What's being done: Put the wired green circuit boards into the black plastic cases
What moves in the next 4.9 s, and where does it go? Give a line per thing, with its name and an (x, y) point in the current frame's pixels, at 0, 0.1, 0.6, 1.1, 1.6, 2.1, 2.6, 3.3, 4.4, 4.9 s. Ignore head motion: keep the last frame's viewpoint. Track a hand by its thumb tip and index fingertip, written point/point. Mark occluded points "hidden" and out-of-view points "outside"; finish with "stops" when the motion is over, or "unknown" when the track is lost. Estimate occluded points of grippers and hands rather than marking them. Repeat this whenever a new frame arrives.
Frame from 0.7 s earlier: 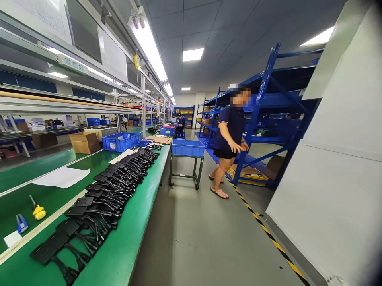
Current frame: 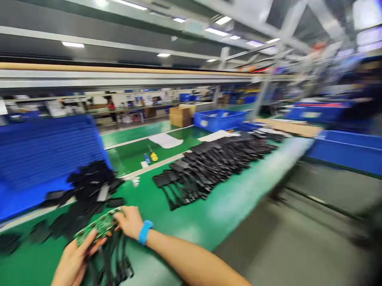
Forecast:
bunch of wired green circuit boards: (101, 234) (100, 239) (109, 251) (110, 255) (112, 251) (112, 243) (115, 236) (116, 232) (109, 228) outside
left hand: (104, 221)/(106, 222) (94, 234)/(97, 231) (109, 233)/(111, 224) (119, 225)/(121, 232) (103, 258)/(98, 239) (110, 231)/(110, 228) (114, 228)/(108, 229) (112, 227)/(113, 224) (114, 238)/(104, 224) outside
right hand: (110, 210)/(112, 218) (109, 213)/(110, 218) (110, 221)/(106, 219) (115, 218)/(115, 224) (114, 219)/(118, 219) (111, 226)/(113, 220) (115, 220)/(117, 217) (113, 222)/(117, 217) (113, 229)/(110, 223) (112, 230)/(114, 224)

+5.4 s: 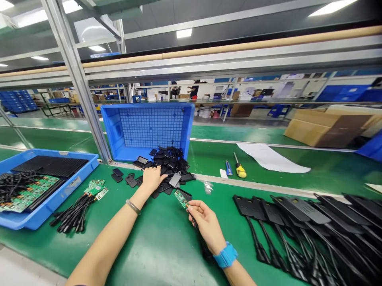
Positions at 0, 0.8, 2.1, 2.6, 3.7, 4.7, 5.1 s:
wired green circuit board: (181, 199) (176, 204) (170, 206) (171, 209) (177, 216) (173, 212) (169, 207)
black plastic case base: (149, 166) (173, 201) (170, 206) (171, 209) (177, 215) (173, 212) (169, 206)
left hand: (166, 175)/(160, 170) (176, 206)/(177, 195) (172, 201)/(171, 199) (177, 206)/(175, 205) (180, 220)/(178, 225) (182, 218)/(182, 214) (178, 211)/(178, 207)
right hand: (189, 206)/(190, 206) (185, 213)/(183, 212) (179, 217)/(181, 227) (180, 213)/(182, 219) (183, 213)/(180, 216) (160, 185)/(162, 184) (172, 175)/(171, 176)

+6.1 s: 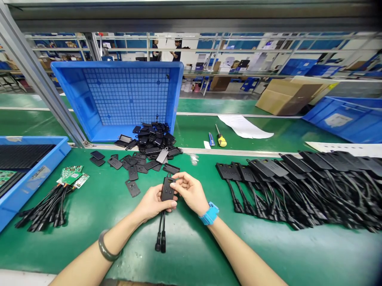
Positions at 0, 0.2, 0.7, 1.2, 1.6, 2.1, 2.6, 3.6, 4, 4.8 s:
wired green circuit board: (168, 191) (168, 189) (174, 183) hidden hidden hidden hidden hidden hidden hidden
black plastic case base: (168, 191) (168, 189) (174, 182) hidden hidden hidden hidden hidden hidden hidden
black plastic case lid: (168, 190) (168, 188) (174, 181) (192, 180) (205, 178) stops
wired green circuit board: hidden hidden hidden hidden (78, 167) (182, 163) (163, 173) (157, 184) (156, 184) (163, 191)
black plastic case base: hidden hidden hidden hidden hidden hidden (157, 174) (157, 184) (156, 184) (163, 190)
left hand: (179, 203)/(175, 191) (177, 199)/(175, 189) (179, 205)/(167, 174) (76, 187)/(79, 179) (73, 182)/(76, 176) (166, 160)/(163, 151) (163, 179)/(157, 165) (161, 178)/(158, 175) (157, 179)/(155, 176) (173, 194)/(172, 196)
right hand: (172, 184)/(174, 179) (175, 178)/(172, 179) (174, 184)/(177, 167) (187, 182)/(186, 171) (167, 195)/(160, 192) (182, 176)/(176, 170) (181, 181)/(173, 179) (165, 194)/(169, 202) (165, 190)/(169, 199) (169, 190)/(165, 190)

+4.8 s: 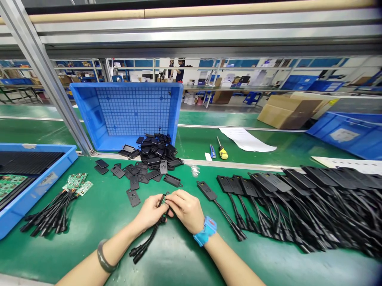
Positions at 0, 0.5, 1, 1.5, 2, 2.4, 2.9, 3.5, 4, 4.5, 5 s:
wired green circuit board: (163, 201) (163, 203) (162, 200) (158, 194) (163, 195) (165, 197) (166, 197) (167, 197) (168, 197) (167, 195) hidden
black plastic case base: (163, 200) (162, 202) (162, 200) (158, 193) (164, 196) (165, 197) (166, 197) (167, 197) (168, 197) (167, 195) (194, 190)
black plastic case lid: hidden hidden hidden (159, 169) (166, 195) (166, 195) (167, 196) (168, 196) (169, 196) (169, 195) (193, 190)
left hand: (173, 204)/(172, 207) (169, 209)/(170, 210) (172, 209)/(170, 197) (165, 201)/(167, 193) (172, 213)/(172, 195) (173, 206)/(172, 199) (172, 208)/(173, 192) (174, 210)/(172, 197) (173, 209)/(174, 195) (173, 204)/(170, 188) (149, 199)/(153, 185)
right hand: (169, 200)/(165, 200) (168, 200)/(167, 204) (176, 164)/(178, 169) (161, 167)/(159, 166) (171, 194)/(172, 186) (172, 191)/(173, 183) (173, 189)/(170, 184) (175, 189)/(176, 190) (175, 186)/(167, 191) (171, 191)/(167, 184) (199, 193)/(195, 185)

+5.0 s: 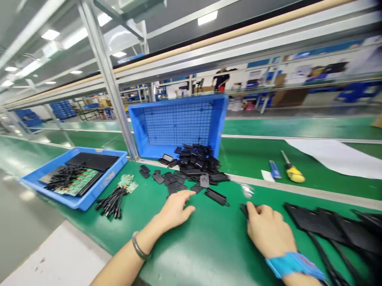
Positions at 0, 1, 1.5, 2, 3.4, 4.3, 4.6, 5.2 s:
black plastic case lid: (246, 211) (258, 216) stops
wired green circuit board: hidden (217, 194) (213, 194) (201, 201) (197, 204) (203, 214) (204, 215) (201, 216)
black plastic case base: hidden hidden (189, 173) (197, 199) (197, 204) (203, 214) stops
left hand: (190, 207)/(194, 193) (187, 173)/(192, 168) (191, 177)/(191, 172) (205, 208)/(204, 196) (200, 199)/(197, 196) (213, 221)/(213, 224) (210, 224)/(214, 226) (209, 212)/(209, 211)
right hand: (254, 216)/(247, 205) (224, 204)/(221, 201) (226, 206)/(221, 198) (215, 213)/(210, 204) (207, 214)/(209, 227) (212, 215)/(205, 212) (211, 215)/(207, 217) (231, 190)/(232, 195)

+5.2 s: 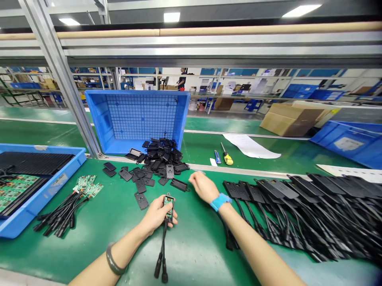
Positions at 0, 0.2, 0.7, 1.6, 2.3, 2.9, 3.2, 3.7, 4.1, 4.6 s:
wired green circuit board: (169, 208) (171, 205) (169, 200) (175, 204) hidden hidden hidden hidden hidden hidden
black plastic case base: (169, 207) (171, 205) (169, 200) (175, 203) (194, 196) hidden hidden hidden hidden hidden
black plastic case lid: hidden hidden hidden (175, 202) (194, 196) (206, 200) stops
wired green circuit board: hidden hidden hidden hidden hidden (124, 192) (176, 200) (174, 192) (173, 193) (169, 193)
black plastic case base: hidden hidden hidden hidden hidden hidden hidden (144, 166) (170, 197) (167, 194)
left hand: (176, 203)/(175, 202) (180, 209)/(177, 203) (179, 208)/(173, 198) (184, 215)/(182, 203) (177, 212)/(175, 189) (108, 207)/(112, 201) (148, 183)/(152, 178) (146, 173)/(146, 170) (170, 201)/(167, 183) (167, 196)/(166, 181)
right hand: (191, 179)/(192, 184) (193, 170)/(196, 171) (169, 173)/(168, 166) (180, 193)/(178, 195) (196, 200)/(191, 191) (165, 223)/(159, 215) (174, 206)/(168, 206) (183, 197)/(174, 190) (184, 201)/(177, 193) (180, 203)/(174, 193)

